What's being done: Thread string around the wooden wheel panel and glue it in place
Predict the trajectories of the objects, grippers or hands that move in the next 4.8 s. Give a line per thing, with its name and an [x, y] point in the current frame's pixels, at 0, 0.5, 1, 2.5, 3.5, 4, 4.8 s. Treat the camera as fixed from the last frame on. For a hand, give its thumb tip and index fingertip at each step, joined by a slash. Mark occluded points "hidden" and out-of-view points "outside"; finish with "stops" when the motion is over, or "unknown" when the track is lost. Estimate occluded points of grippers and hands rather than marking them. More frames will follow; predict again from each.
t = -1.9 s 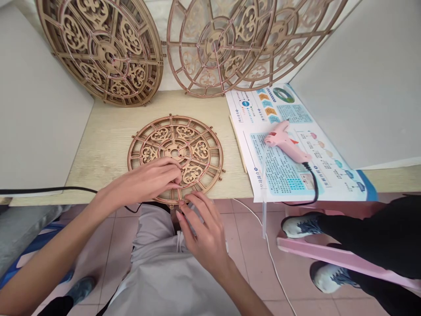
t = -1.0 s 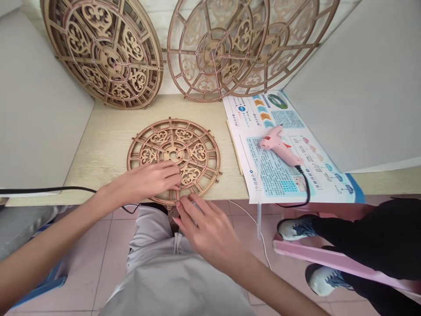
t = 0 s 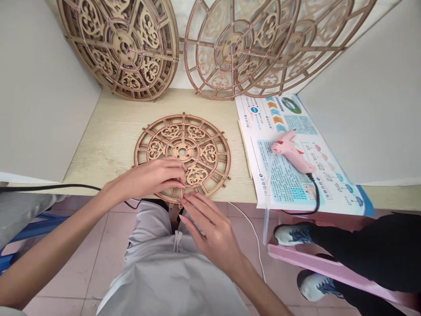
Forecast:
left hand: [184, 184]/[182, 186] [184, 185]/[183, 186] [183, 185]/[182, 187] [183, 186]/[181, 187] [184, 184]/[191, 182] stops
right hand: [186, 217]/[181, 203] [182, 218]/[179, 203] [183, 217]/[182, 200] [176, 219]/[183, 199] [176, 218]/[182, 201] [174, 215]/[181, 199] [177, 220]/[182, 198]

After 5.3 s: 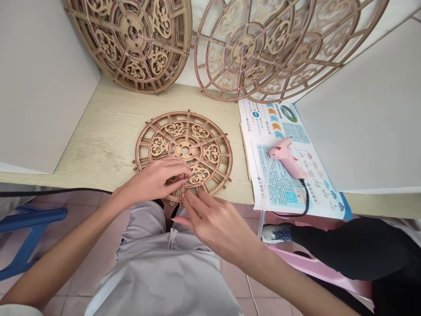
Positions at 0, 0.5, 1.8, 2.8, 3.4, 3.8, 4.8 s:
thin pink string: [184, 188] [184, 187] [192, 173] [188, 166] [186, 158] stops
left hand: [187, 180]/[190, 180] [187, 178]/[192, 178] [191, 163]/[192, 165] [187, 155]/[188, 152] [189, 152]/[191, 144] [187, 151]/[190, 144] [184, 148]/[185, 146]
right hand: [176, 218]/[184, 198] [189, 211]/[186, 193] [193, 194]/[193, 179] [191, 189]/[190, 173] [182, 184]/[186, 163] [182, 182]/[184, 167] [182, 183]/[181, 167]

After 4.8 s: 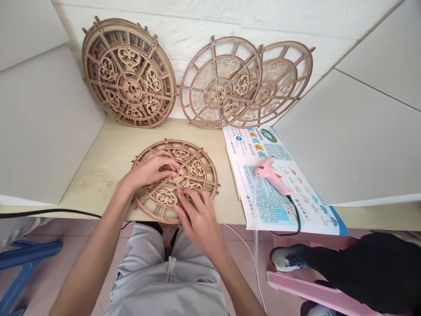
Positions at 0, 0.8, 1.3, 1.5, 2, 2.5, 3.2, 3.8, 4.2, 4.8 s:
pink hot glue gun: [271, 176] [271, 176] [271, 176] [271, 176] [271, 176] [271, 176] [271, 176] [271, 176] [271, 176] [321, 189]
thin pink string: [178, 182] [178, 190] [180, 190] [179, 190] [179, 194] [178, 195] [181, 202] [181, 204] stops
left hand: [178, 174]/[179, 172] [175, 174]/[180, 173] [176, 175]/[181, 173] [176, 175]/[181, 173] [177, 175]/[181, 174] [179, 175]/[181, 175] [177, 201]/[172, 195] [180, 210]/[172, 201] [182, 205]/[173, 201] [178, 209]/[181, 203]
right hand: [176, 207]/[175, 191] [271, 183]/[277, 170] [195, 209]/[187, 200] [196, 225]/[188, 212] [193, 233]/[184, 220] [185, 235]/[182, 221] [190, 237]/[185, 222] [188, 238]/[182, 222] [280, 195]/[285, 177] [283, 204]/[294, 190]

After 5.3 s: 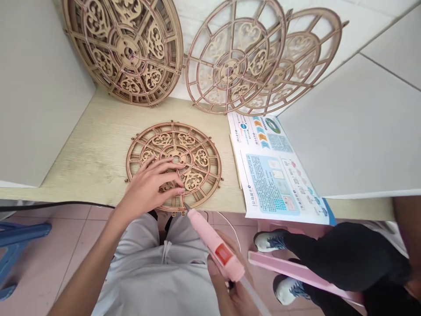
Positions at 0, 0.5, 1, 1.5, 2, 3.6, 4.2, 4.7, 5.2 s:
pink hot glue gun: [216, 247] [207, 241] [209, 241] [209, 241] [210, 241] hidden [289, 175] stops
right hand: [211, 262]/[210, 242] [204, 256]/[198, 245] [202, 261]/[200, 247] [203, 263]/[204, 258] [203, 260]/[208, 260] unknown

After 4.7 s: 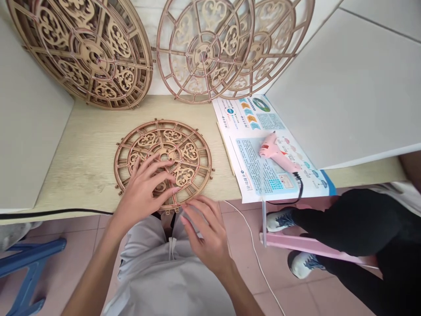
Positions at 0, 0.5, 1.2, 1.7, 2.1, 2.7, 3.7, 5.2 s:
left hand: [176, 188]/[173, 186] [176, 187]/[173, 185] [175, 187]/[173, 186] [170, 186]/[173, 186] [167, 192]/[171, 187] [169, 194]/[171, 186] [172, 187]/[174, 184] [172, 188]/[169, 190]

